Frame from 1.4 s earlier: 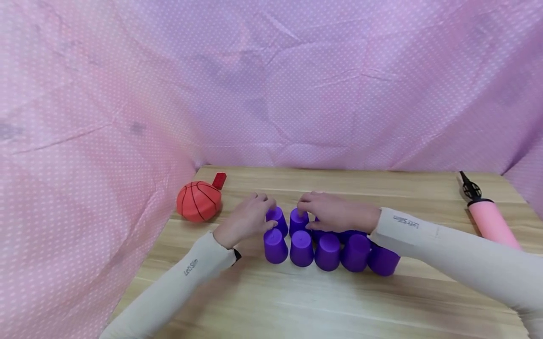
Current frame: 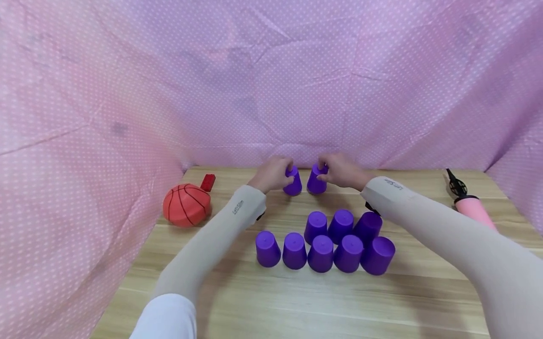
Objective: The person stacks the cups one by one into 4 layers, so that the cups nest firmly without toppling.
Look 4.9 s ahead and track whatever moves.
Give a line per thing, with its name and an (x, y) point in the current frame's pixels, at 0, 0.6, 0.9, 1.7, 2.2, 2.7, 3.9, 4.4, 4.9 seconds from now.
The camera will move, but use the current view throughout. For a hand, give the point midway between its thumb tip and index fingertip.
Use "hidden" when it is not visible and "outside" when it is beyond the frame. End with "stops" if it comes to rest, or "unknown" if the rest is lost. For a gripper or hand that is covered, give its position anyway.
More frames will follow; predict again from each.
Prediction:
purple plastic cup: (316, 225) (316, 225) (316, 225) (316, 225) (316, 230) (317, 229) (272, 196) (267, 188) (273, 184)
purple plastic cup: (341, 224) (341, 224) (341, 224) (341, 224) (340, 228) (340, 229) (342, 195) (342, 187) (337, 186)
left hand: (290, 176) (293, 177) (293, 178) (313, 222) (315, 229) (315, 227) (267, 189) (263, 181) (269, 178)
right hand: (319, 175) (315, 178) (316, 179) (342, 220) (344, 226) (345, 227) (346, 190) (344, 180) (339, 180)

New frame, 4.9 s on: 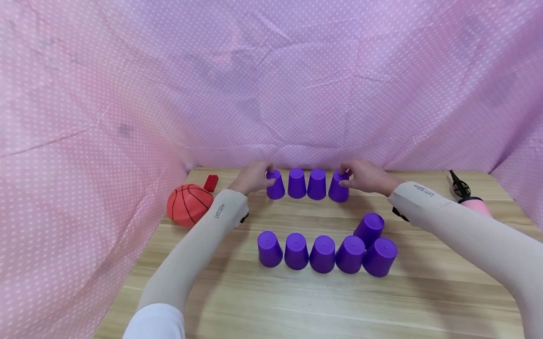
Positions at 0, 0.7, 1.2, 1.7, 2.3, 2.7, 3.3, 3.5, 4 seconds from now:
left hand: (271, 178) (275, 177) (269, 177) (260, 200) (258, 237) (259, 249) (263, 252) stops
right hand: (341, 180) (341, 180) (349, 179) (367, 199) (379, 226) (379, 230) stops

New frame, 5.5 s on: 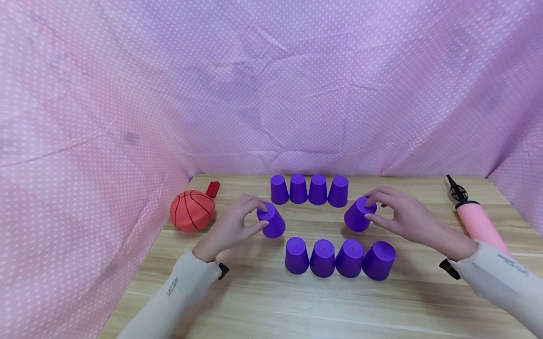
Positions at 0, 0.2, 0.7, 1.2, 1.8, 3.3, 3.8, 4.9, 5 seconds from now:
purple plastic cup: (360, 215) (357, 210) (355, 195) (346, 177) (334, 169) stops
purple plastic cup: (271, 220) (272, 211) (277, 195) (279, 177) (285, 169) stops
left hand: (264, 219) (266, 209) (270, 191) (275, 172) (283, 161) (272, 178) (285, 229) (294, 251) (295, 251)
right hand: (369, 214) (366, 209) (361, 193) (352, 173) (335, 163) (346, 173) (334, 229) (325, 258) (325, 258)

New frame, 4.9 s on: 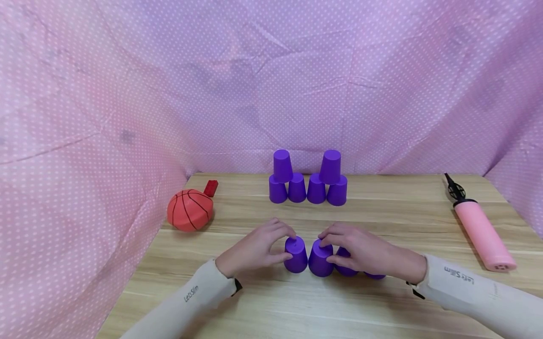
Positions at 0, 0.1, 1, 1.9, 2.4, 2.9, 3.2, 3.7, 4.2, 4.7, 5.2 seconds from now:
purple plastic cup: (295, 254) (295, 254) (294, 239) (279, 171) (283, 135) (286, 131) (288, 138) (291, 138) stops
purple plastic cup: (321, 258) (321, 258) (320, 245) (314, 169) (307, 155) (306, 163) stops
left hand: (293, 250) (293, 251) (291, 237) (273, 164) (277, 126) (282, 120) (286, 127) (288, 127) (290, 127) (288, 128) (278, 139)
right hand: (324, 257) (324, 257) (324, 245) (318, 165) (308, 148) (305, 152) (304, 153) (302, 151) (304, 151) (305, 152) (320, 156)

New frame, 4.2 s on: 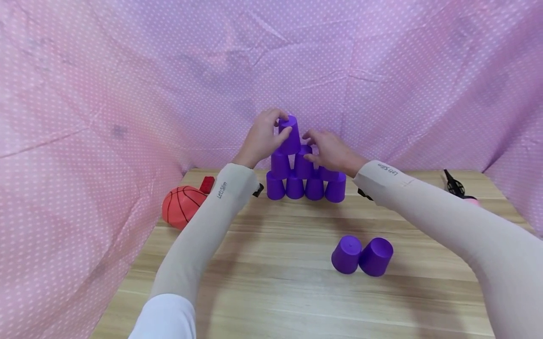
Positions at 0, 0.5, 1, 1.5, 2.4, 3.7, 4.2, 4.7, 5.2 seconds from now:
purple plastic cup: (346, 254) (346, 254) (346, 254) (346, 254) (348, 256) (329, 241) (308, 211) (292, 171) (290, 124)
purple plastic cup: (376, 256) (376, 256) (376, 256) (376, 256) (376, 258) (371, 251) (361, 224) (350, 188) (337, 145)
left hand: (288, 123) (286, 123) (276, 135) (287, 186) (343, 251) (329, 241) (304, 210) (287, 167) (283, 115)
right hand: (303, 147) (304, 148) (318, 153) (344, 186) (383, 258) (379, 252) (370, 226) (358, 185) (342, 140)

